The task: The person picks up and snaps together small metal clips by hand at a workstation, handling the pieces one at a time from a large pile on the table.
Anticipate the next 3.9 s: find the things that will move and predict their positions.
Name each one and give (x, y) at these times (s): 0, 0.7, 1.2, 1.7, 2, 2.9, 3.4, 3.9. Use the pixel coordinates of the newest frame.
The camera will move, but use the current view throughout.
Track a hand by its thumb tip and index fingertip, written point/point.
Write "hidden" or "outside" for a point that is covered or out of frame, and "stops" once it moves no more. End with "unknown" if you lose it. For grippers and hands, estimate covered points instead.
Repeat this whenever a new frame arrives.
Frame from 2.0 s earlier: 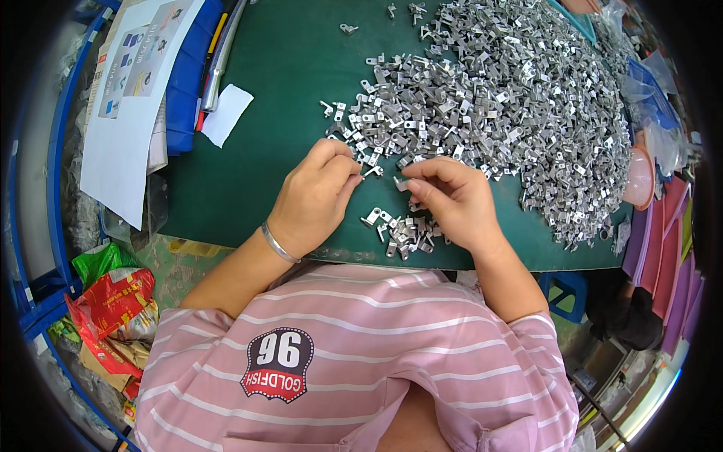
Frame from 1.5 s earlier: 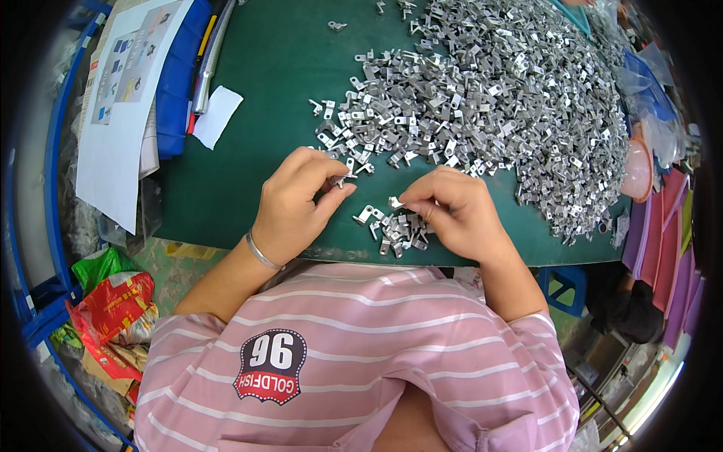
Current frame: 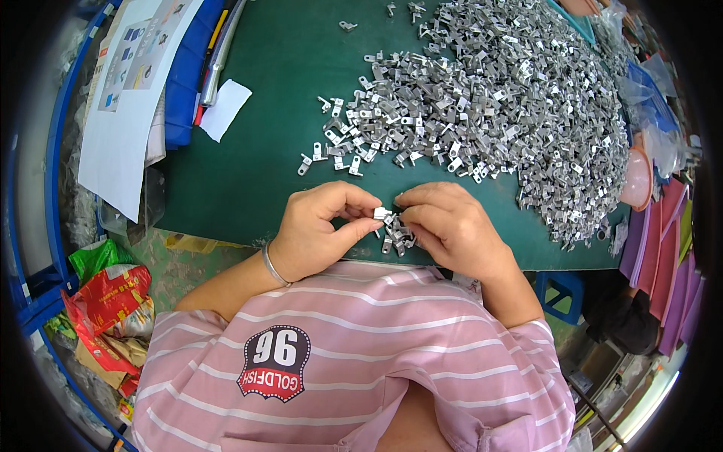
small metal clip: hidden hidden (405, 180) (408, 190) (416, 190) hidden hidden hidden
small metal clip: hidden hidden (377, 194) (384, 197) (384, 199) (372, 209) (397, 198) hidden
left hand: (374, 224)/(375, 207) (351, 184)/(354, 177) (357, 179)/(368, 178) (367, 188)/(371, 183) (368, 192)/(372, 185) (365, 205)/(368, 199) (392, 202)/(400, 190) (406, 200)/(415, 196)
right hand: (413, 224)/(409, 216) (411, 175)/(405, 163) (413, 187)/(403, 183) (419, 199)/(408, 191) (425, 197)/(415, 191) (562, 46)/(549, 38) (453, 203)/(450, 194) (445, 171)/(461, 165)

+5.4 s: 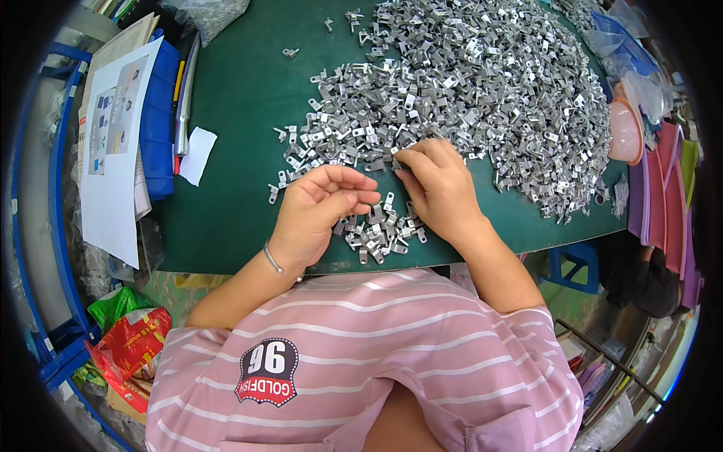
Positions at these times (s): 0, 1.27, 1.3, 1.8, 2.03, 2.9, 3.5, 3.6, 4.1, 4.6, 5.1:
small metal clip: (395, 157) (423, 193) (423, 193) hidden hidden hidden hidden hidden hidden hidden hidden
small metal clip: hidden (374, 182) (373, 183) (375, 187) (377, 189) (384, 217) hidden hidden hidden hidden hidden
small metal clip: hidden hidden hidden hidden (404, 186) (402, 222) hidden hidden hidden hidden hidden
small metal clip: hidden hidden hidden hidden hidden hidden hidden hidden (423, 172) (407, 187) (398, 200)
left hand: (354, 193)/(361, 177) (365, 187)/(379, 169) (367, 188)/(381, 170) (369, 193)/(376, 180) (367, 196)/(372, 188) (366, 223)/(371, 217) (323, 187)/(329, 180) (325, 189)/(329, 177) (325, 202)/(328, 186) (341, 202)/(338, 195) (357, 218)/(357, 194)
right hand: (409, 171)/(400, 155) (427, 200)/(415, 184) (427, 201)/(415, 185) (404, 184)/(400, 168) (410, 187)/(405, 172) (410, 224)/(403, 211) (434, 172)/(443, 164) (432, 175)/(441, 170) (427, 182)/(428, 172) (418, 190)/(410, 181) (415, 199)/(403, 190)

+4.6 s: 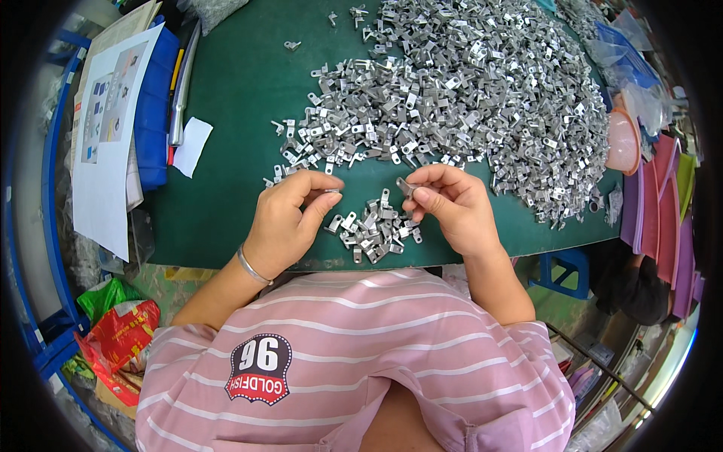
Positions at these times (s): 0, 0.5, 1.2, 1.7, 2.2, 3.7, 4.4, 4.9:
small metal clip: (404, 186) (395, 199) (379, 224) hidden hidden hidden hidden hidden
small metal clip: hidden hidden hidden hidden hidden (357, 165) (389, 203) hidden
small metal clip: hidden hidden hidden hidden hidden hidden (348, 168) (348, 190)
left hand: (337, 199)/(334, 191) (353, 216)/(354, 191) (350, 227)/(352, 214) (343, 158)/(352, 143) (340, 159)/(336, 152) (343, 176)/(346, 152) (339, 169)/(350, 154) (335, 184)/(347, 172)
right hand: (415, 190)/(408, 181) (412, 198)/(400, 189) (392, 239)/(389, 232) (409, 156)/(394, 143) (382, 187)/(376, 174) (370, 166)/(373, 161) (396, 202)/(390, 192) (393, 169)/(383, 152)

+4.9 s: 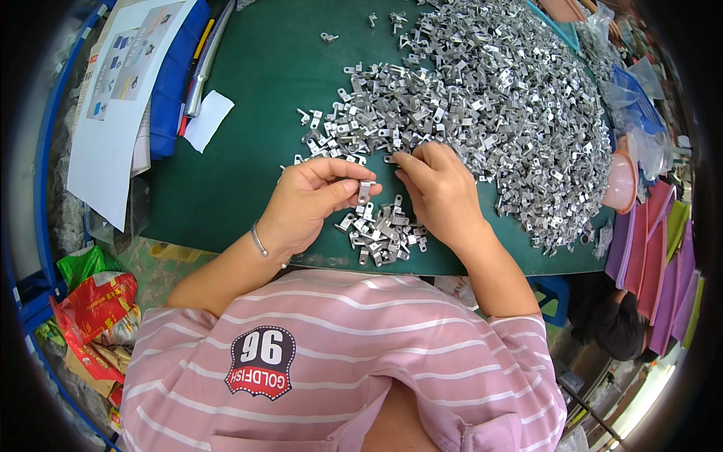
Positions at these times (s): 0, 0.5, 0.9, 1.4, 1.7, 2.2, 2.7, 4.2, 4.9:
small metal clip: (365, 191) (369, 196) (364, 228) hidden hidden hidden hidden hidden hidden
small metal clip: hidden hidden hidden (416, 171) (413, 175) (410, 184) (405, 199) hidden hidden
small metal clip: hidden hidden hidden hidden hidden (398, 178) (390, 194) hidden hidden
left hand: (353, 183)/(366, 174) (358, 187)/(368, 177) (355, 227)/(359, 223) (351, 216)/(353, 209) (376, 190)/(395, 170) (391, 185)/(404, 172) (379, 193)/(388, 181) (349, 181)/(353, 163) (355, 183)/(361, 173)
right hand: (409, 177)/(402, 160) (403, 178)/(395, 158) (411, 173)/(403, 158) (419, 180)/(422, 171) (425, 181)/(422, 175) (422, 196)/(420, 187) (412, 209)/(407, 202) (373, 179)/(370, 167) (414, 191)/(420, 185)

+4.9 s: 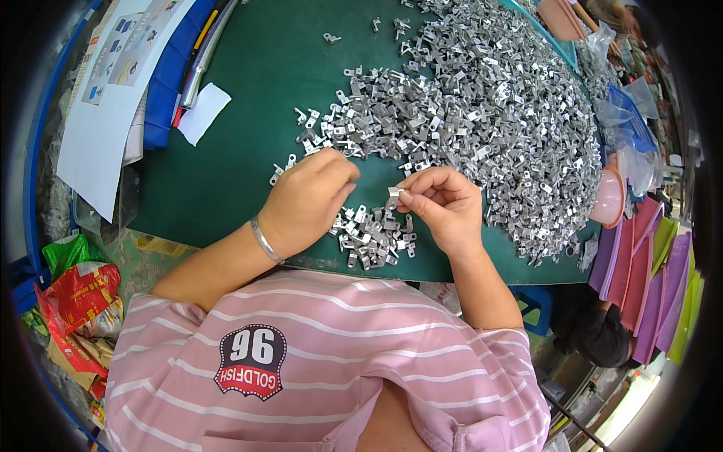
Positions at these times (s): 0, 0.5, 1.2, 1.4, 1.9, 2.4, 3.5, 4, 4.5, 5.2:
small metal clip: hidden hidden (307, 164) (311, 164) (335, 184) (337, 189) hidden hidden hidden hidden
small metal clip: hidden hidden hidden hidden hidden hidden (298, 183) (324, 192) (331, 205) hidden
small metal clip: hidden hidden hidden hidden hidden hidden (317, 173) (343, 192) (351, 201) hidden
left hand: (348, 185)/(355, 175) (349, 190)/(360, 187) (304, 179)/(302, 157) (302, 174)/(300, 160) (326, 196)/(330, 181) (332, 208)/(327, 179) (294, 192)/(296, 179) (306, 190)/(318, 180) (318, 207)/(317, 201) (344, 152)/(346, 137)
right hand: (406, 196)/(413, 191) (390, 202)/(387, 197) (337, 175)/(337, 168) (337, 179)/(330, 171) (364, 187)/(357, 188) (365, 193)/(357, 193) (323, 181)/(312, 168) (354, 190)/(340, 183) (363, 206)/(352, 196) (380, 139)/(367, 129)

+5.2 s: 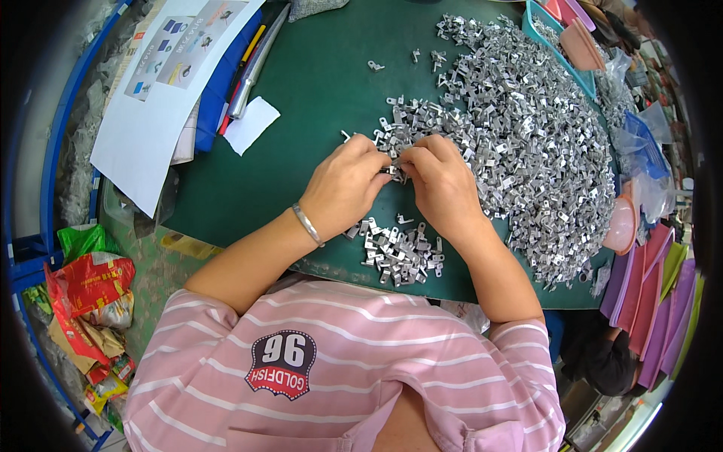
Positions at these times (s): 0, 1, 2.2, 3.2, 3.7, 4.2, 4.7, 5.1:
small metal clip: (391, 169) (400, 197) hidden hidden hidden hidden hidden hidden
small metal clip: hidden hidden (431, 192) (422, 180) (426, 198) (426, 202) hidden hidden
small metal clip: hidden hidden hidden (392, 177) (394, 175) (406, 190) hidden hidden
left hand: (383, 175)/(385, 161) (387, 197)/(393, 187) (387, 181)/(387, 169) (382, 181)/(387, 172) (388, 179)/(387, 170) (395, 196)/(395, 184) (363, 242)/(366, 237) (351, 192)/(357, 179)
right hand: (417, 165)/(406, 155) (427, 189)/(417, 187) (439, 191)/(437, 183) (428, 189)/(426, 180) (437, 203)/(424, 198) (436, 208)/(424, 203) (402, 203)/(406, 198) (399, 207)/(399, 203)

